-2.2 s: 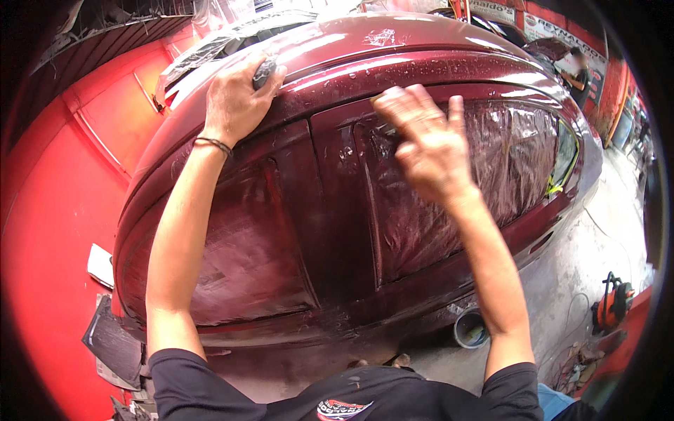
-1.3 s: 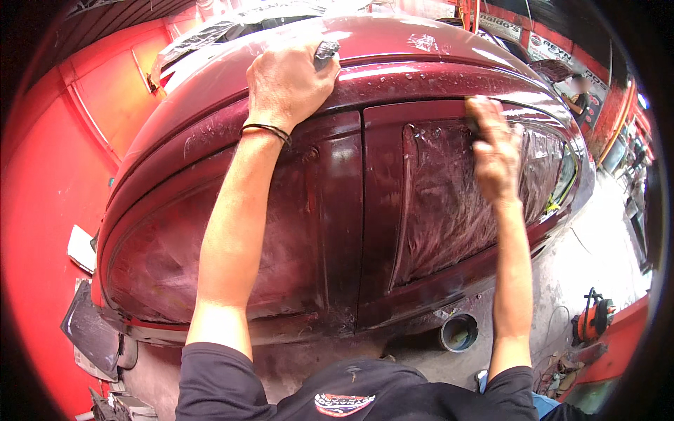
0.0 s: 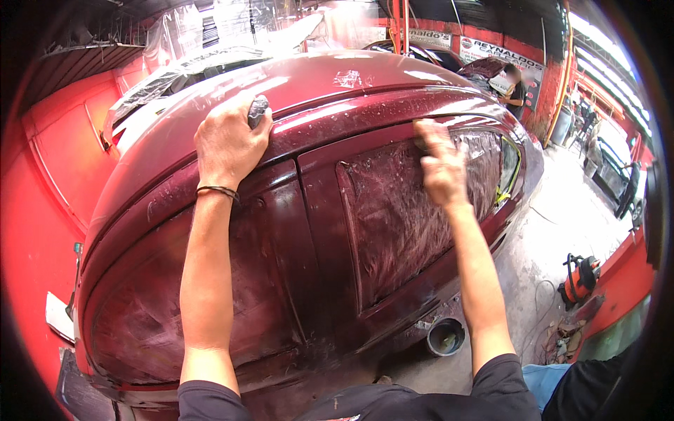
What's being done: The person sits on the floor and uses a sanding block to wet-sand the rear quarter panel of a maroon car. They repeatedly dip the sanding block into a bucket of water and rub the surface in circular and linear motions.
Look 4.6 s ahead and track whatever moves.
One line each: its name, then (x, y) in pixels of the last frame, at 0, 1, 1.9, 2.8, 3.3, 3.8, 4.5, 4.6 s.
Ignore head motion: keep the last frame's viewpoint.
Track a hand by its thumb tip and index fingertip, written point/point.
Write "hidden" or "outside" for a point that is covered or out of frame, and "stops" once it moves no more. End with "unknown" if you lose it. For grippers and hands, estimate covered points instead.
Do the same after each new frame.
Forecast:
small dark grey sanding block: (257, 111) (276, 100) hidden (254, 105) (258, 104) (225, 114) (450, 96) (453, 98)
yellow sanding pad with grey sandpaper: (423, 137) (336, 220) (311, 215) (315, 203) (304, 182) (309, 160) (479, 125) (464, 126)
left hand: (268, 111)/(251, 106) (277, 107)/(264, 104) (265, 106)/(254, 101) (268, 109)/(248, 95) (269, 106)/(251, 94) (245, 112)/(232, 101) (463, 106)/(441, 105) (464, 106)/(444, 104)
right hand: (421, 158)/(411, 126) (330, 243)/(328, 204) (316, 255)/(308, 217) (314, 249)/(312, 209) (304, 224)/(296, 185) (328, 193)/(311, 159) (466, 141)/(469, 116) (459, 142)/(463, 117)

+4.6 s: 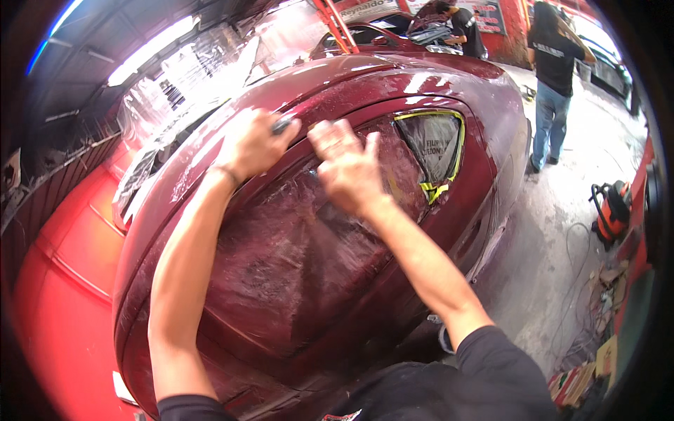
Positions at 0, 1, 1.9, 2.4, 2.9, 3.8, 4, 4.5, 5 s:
small dark grey sanding block: (281, 125) (126, 269) (130, 280) (155, 212) (258, 125) (245, 132) (242, 132) stops
yellow sanding pad with grey sandpaper: (324, 141) (198, 257) (205, 247) (239, 213) (312, 153) (366, 120) (433, 110) (451, 111) (458, 119)
left hand: (297, 126)/(279, 138) (125, 260)/(124, 263) (129, 271)/(129, 276) (156, 198)/(155, 200) (266, 112)/(249, 125) (258, 120)/(246, 131) (255, 119)/(241, 130) (253, 119)/(241, 127) (250, 116)/(239, 127)
right hand: (325, 165)/(317, 131) (223, 271)/(192, 255) (223, 262)/(194, 241) (259, 233)/(231, 207) (324, 178)/(302, 149) (377, 141)/(361, 113) (435, 127)/(426, 100) (451, 124)/(447, 101) (458, 135)/(456, 114)

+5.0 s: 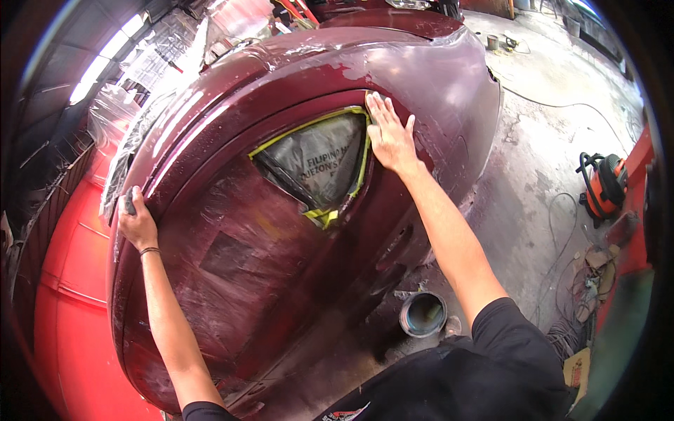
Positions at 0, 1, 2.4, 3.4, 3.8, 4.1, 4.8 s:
small dark grey sanding block: (131, 202) (127, 204) (128, 205) (130, 200) (117, 205) (106, 218) (109, 219)
yellow sanding pad with grey sandpaper: (373, 106) (381, 164) (371, 206) (388, 158) (392, 88) (383, 78) (376, 76)
left hand: (133, 187)/(134, 192) (132, 190)/(123, 194) (132, 190)/(129, 196) (136, 186)/(134, 190) (123, 196)/(122, 188) (112, 208)/(111, 200) (116, 207)/(114, 204)
right hand: (373, 128)/(371, 99) (371, 182)/(380, 153) (362, 220)/(370, 194) (386, 176)/(393, 152) (391, 102)/(392, 77) (370, 90)/(378, 65) (367, 90)/(373, 67)

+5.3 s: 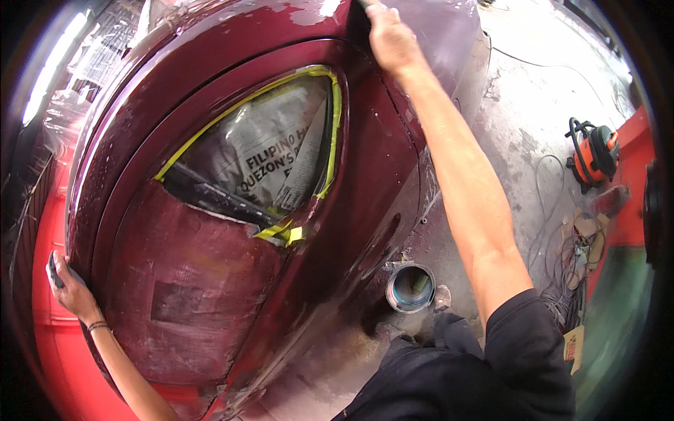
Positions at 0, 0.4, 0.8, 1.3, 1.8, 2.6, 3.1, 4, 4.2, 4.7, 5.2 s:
small dark grey sanding block: (55, 272) (58, 265) (58, 268) (59, 280) (61, 278) (71, 257) (67, 262) (68, 261) (71, 253) (69, 263) (67, 278)
yellow sanding pad with grey sandpaper: (363, 7) (400, 25) (332, 40) (361, 15) (365, 10) (326, 22) (272, 39) (236, 59) (367, 3) (345, 36) (341, 60)
left hand: (58, 258)/(57, 250) (56, 252)/(58, 248) (58, 252)/(58, 245) (59, 266)/(60, 261) (59, 263)/(60, 257) (67, 242)/(73, 246) (64, 248)/(68, 251) (64, 248)/(69, 254) (66, 239)/(70, 245) (64, 248)/(68, 249) (64, 265)/(65, 262)
right hand: (368, 12)/(368, 3) (384, 19)/outside (319, 61)/(347, 26) (342, 31)/(368, 12) (351, 25)/(373, 1) (316, 35)/(325, 9) (249, 71)/(262, 26) (239, 87)/(234, 45) (343, 9)/outside (322, 63)/(338, 25) (326, 80)/(336, 43)

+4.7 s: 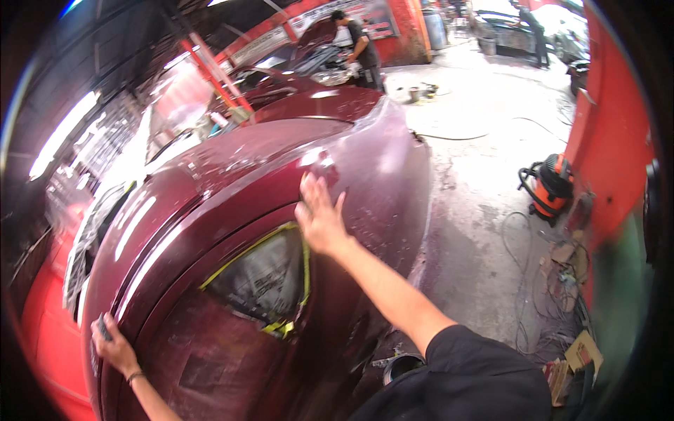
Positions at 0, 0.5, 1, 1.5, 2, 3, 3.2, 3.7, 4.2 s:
yellow sanding pad with grey sandpaper: (310, 189) (309, 207) (318, 177) (320, 160) (340, 169) (312, 177) (314, 188) (317, 175) (326, 171)
right hand: (297, 211)/(305, 181) (301, 223)/(305, 195) (311, 197)/(315, 170) (314, 172)/(318, 149) (331, 172)/(340, 157) (302, 187)/(313, 164) (302, 196)/(312, 174) (310, 184)/(317, 163) (317, 179)/(321, 160)

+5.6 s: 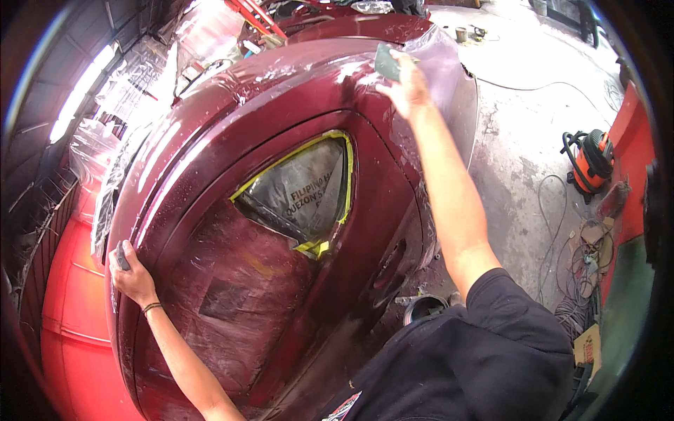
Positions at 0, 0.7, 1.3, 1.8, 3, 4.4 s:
yellow sanding pad with grey sandpaper: (388, 63) (371, 81) (372, 80) (371, 80) (360, 90) (276, 115)
right hand: (396, 54)/(384, 54) (361, 81)/(369, 78) (362, 84)/(371, 83) (362, 78)/(373, 74) (345, 101)/(348, 79) (285, 128)/(285, 100)

